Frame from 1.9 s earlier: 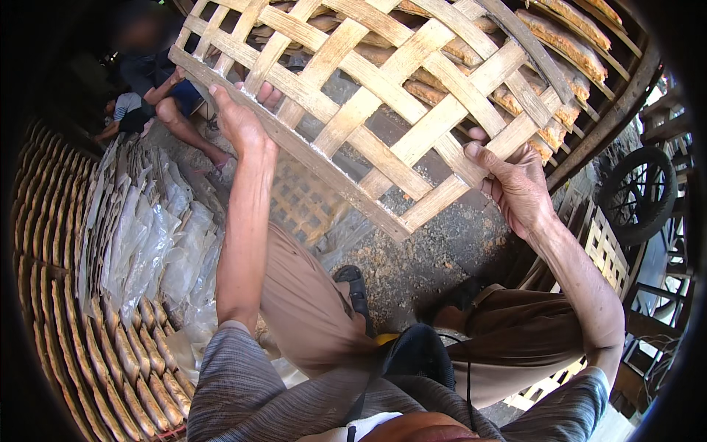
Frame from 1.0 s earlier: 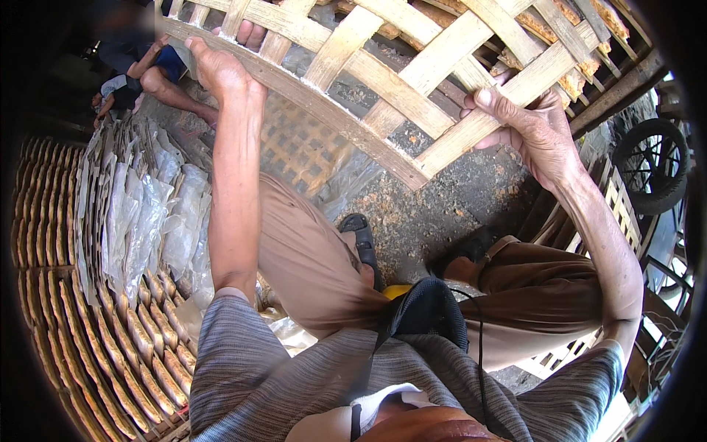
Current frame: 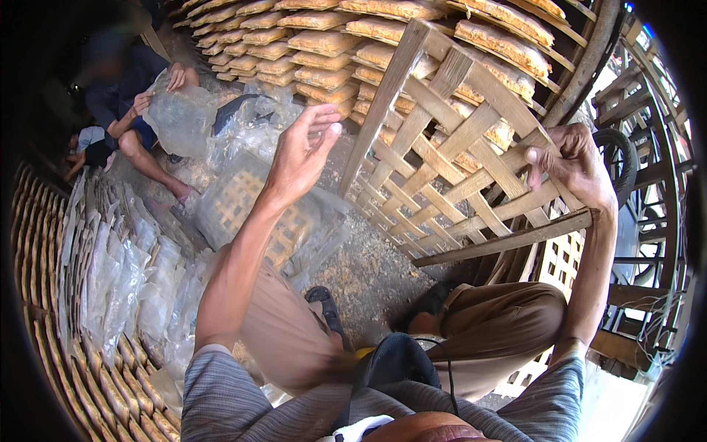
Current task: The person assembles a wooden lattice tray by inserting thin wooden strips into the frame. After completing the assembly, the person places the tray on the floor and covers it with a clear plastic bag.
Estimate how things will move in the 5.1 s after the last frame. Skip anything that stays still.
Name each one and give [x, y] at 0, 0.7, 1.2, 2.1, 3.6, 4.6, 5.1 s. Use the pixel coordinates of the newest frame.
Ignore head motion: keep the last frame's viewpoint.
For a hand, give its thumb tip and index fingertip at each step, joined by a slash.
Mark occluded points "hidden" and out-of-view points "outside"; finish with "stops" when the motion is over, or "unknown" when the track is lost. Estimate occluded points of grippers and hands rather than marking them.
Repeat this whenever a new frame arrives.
woven bamboo lattice tray: [458, 160] [419, 139] [410, 158] [421, 160] stops
left hand: [337, 125]/[335, 108] [315, 111]/[322, 107] [303, 126]/[295, 119] [327, 143]/[318, 113] [343, 170]/[343, 151] [343, 169]/[342, 153] [339, 163]/[337, 155]
right hand: [527, 150]/[533, 170] [588, 127]/[546, 104] [545, 124]/[526, 124] [533, 121]/[518, 126] [539, 120]/[525, 123] [539, 113]/[526, 115] [540, 117]/[527, 117]

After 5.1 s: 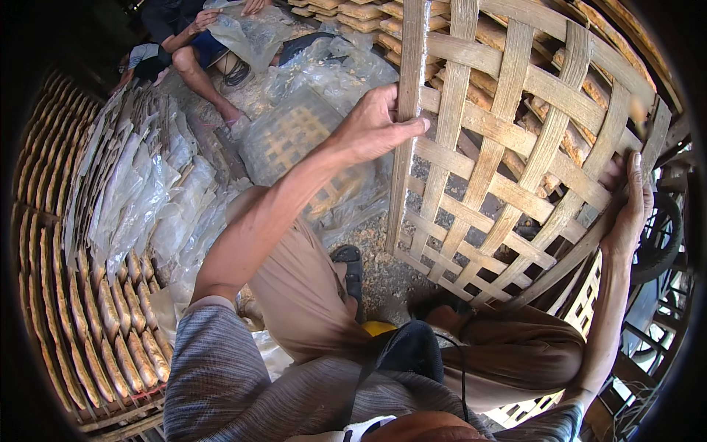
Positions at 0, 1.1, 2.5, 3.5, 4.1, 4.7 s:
woven bamboo lattice tray: [514, 155] [514, 162] [513, 164] [503, 154] [499, 167] [498, 153]
left hand: [420, 126]/[419, 116] [424, 137]/[428, 126] [425, 125]/[429, 123] [409, 90]/[417, 85] [421, 126]/[428, 98] [405, 76]/[417, 84]
right hand: [633, 161]/[620, 154] [641, 159]/[630, 147] [631, 157]/[617, 154] [620, 165]/[609, 165] [615, 160]/[604, 158] [612, 151]/[593, 145]

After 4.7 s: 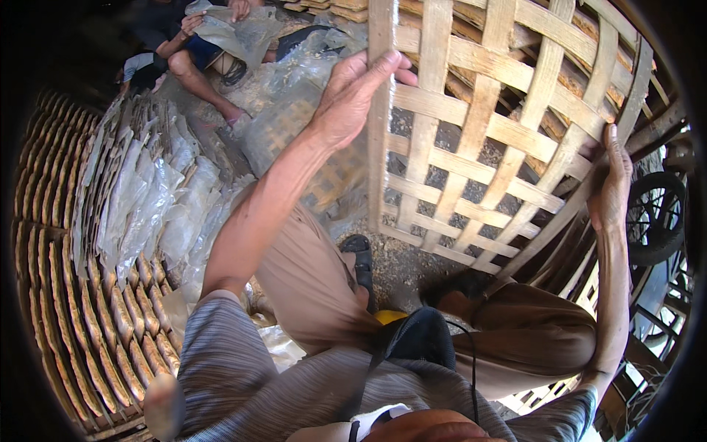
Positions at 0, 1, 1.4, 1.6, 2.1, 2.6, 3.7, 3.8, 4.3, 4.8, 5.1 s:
woven bamboo lattice tray: [497, 133] [504, 129] [511, 108] [480, 94] [458, 121] [497, 111] [477, 55] [463, 59] [450, 66] [456, 68] [468, 77]
left hand: [395, 60]/[409, 68] [402, 63]/[407, 86] [393, 55]/[408, 76] [346, 39]/[367, 66] [328, 29]/[350, 53] [395, 77]/[402, 74] [357, 73]/[379, 79] [337, 76]/[365, 84] [320, 75]/[350, 92] [317, 77]/[352, 98] [323, 78]/[359, 101]
right hand: [614, 126]/[594, 120] [615, 124]/[597, 123] [632, 131]/[602, 126] [607, 121]/[581, 116] [568, 146]/[554, 143] [616, 126]/[600, 130] [618, 130]/[600, 143] [610, 129]/[594, 136] [580, 135]/[567, 135] [583, 132]/[569, 136] [592, 131]/[579, 139]

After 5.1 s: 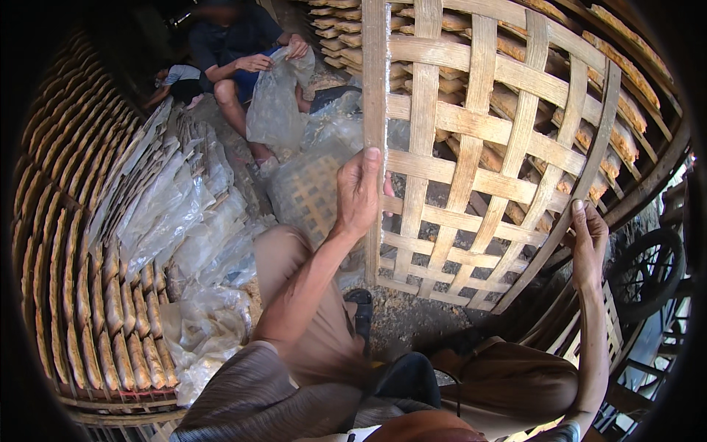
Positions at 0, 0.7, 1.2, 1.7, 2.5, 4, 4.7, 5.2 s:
woven bamboo lattice tray: [477, 160] [458, 157] [501, 199] [440, 194] [445, 193] [497, 161] [515, 171] [512, 174]
left hand: [366, 148]/[388, 171] [357, 148]/[377, 169] [434, 202]/[433, 205] [326, 138]/[353, 156] [317, 138]/[350, 138] [401, 125]/[423, 142] [434, 141]/[443, 156] [431, 138]/[443, 156]
right hand: [577, 202]/[566, 210] [561, 200]/[571, 171] [517, 193]/[517, 189] [552, 187]/[554, 177] [581, 183]/[548, 162] [430, 101]/[428, 75] [469, 116]/[470, 110] [522, 130]/[517, 139]

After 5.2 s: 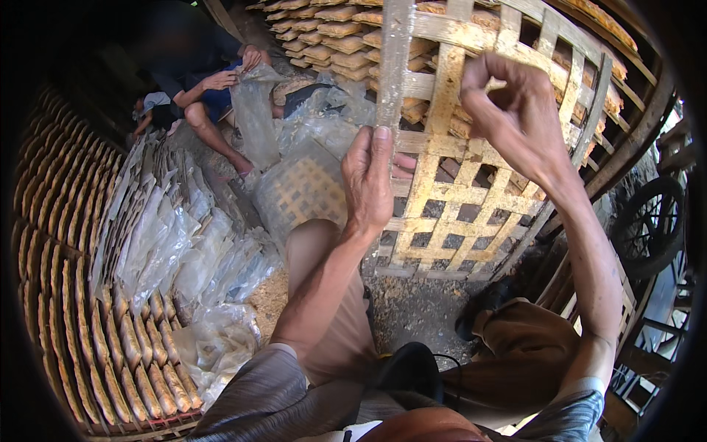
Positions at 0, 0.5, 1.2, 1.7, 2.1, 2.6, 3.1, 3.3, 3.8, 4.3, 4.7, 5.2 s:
woven bamboo lattice tray: [481, 149] [485, 138] [486, 131] [493, 134] [497, 136] [487, 134] [489, 137] [491, 137] [485, 163] [485, 144] [475, 138] [490, 147]
left hand: [383, 128]/[403, 143] [376, 134]/[400, 142] [383, 141]/[398, 157] [386, 147]/[400, 158] [391, 148]/[400, 166] [375, 142]/[392, 158] [389, 149]/[398, 165] [390, 148]/[400, 164] [386, 152]/[404, 164] [381, 143]/[400, 156] [368, 136]/[388, 151] [396, 147]/[403, 168]
right hand: [479, 100]/[476, 111] [443, 48]/[443, 26] [428, 37]/[426, 25] [432, 32]/[429, 25] [460, 33]/[456, 29] [450, 63]/[449, 46] [447, 42]/[442, 22] [441, 45]/[438, 30] [429, 40]/[430, 33] [469, 42]/[463, 37] [456, 92]/[457, 81] [444, 40]/[446, 32]

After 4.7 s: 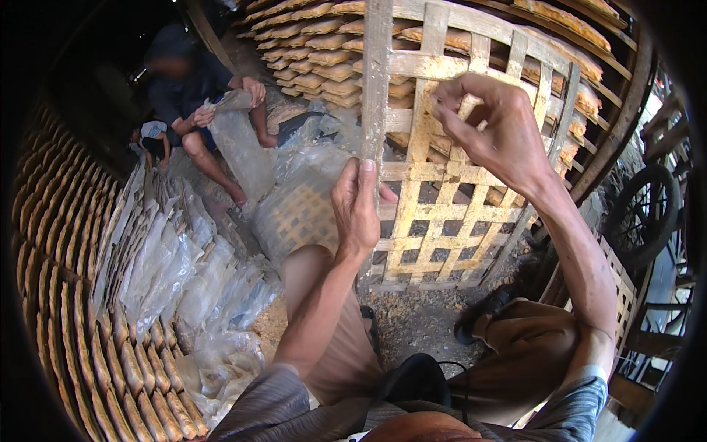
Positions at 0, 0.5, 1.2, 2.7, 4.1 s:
woven bamboo lattice tray: [462, 155] [476, 161] [462, 171] [435, 184] [417, 184]
left hand: [365, 161]/[383, 174] [391, 169]/[398, 188] [369, 154]/[387, 171] [350, 149]/[377, 157] [323, 148]/[348, 144]
right hand: [442, 114]/[442, 104] [429, 67]/[430, 60] [406, 112]/[410, 111] [375, 152]/[380, 160] [408, 193]/[423, 191]

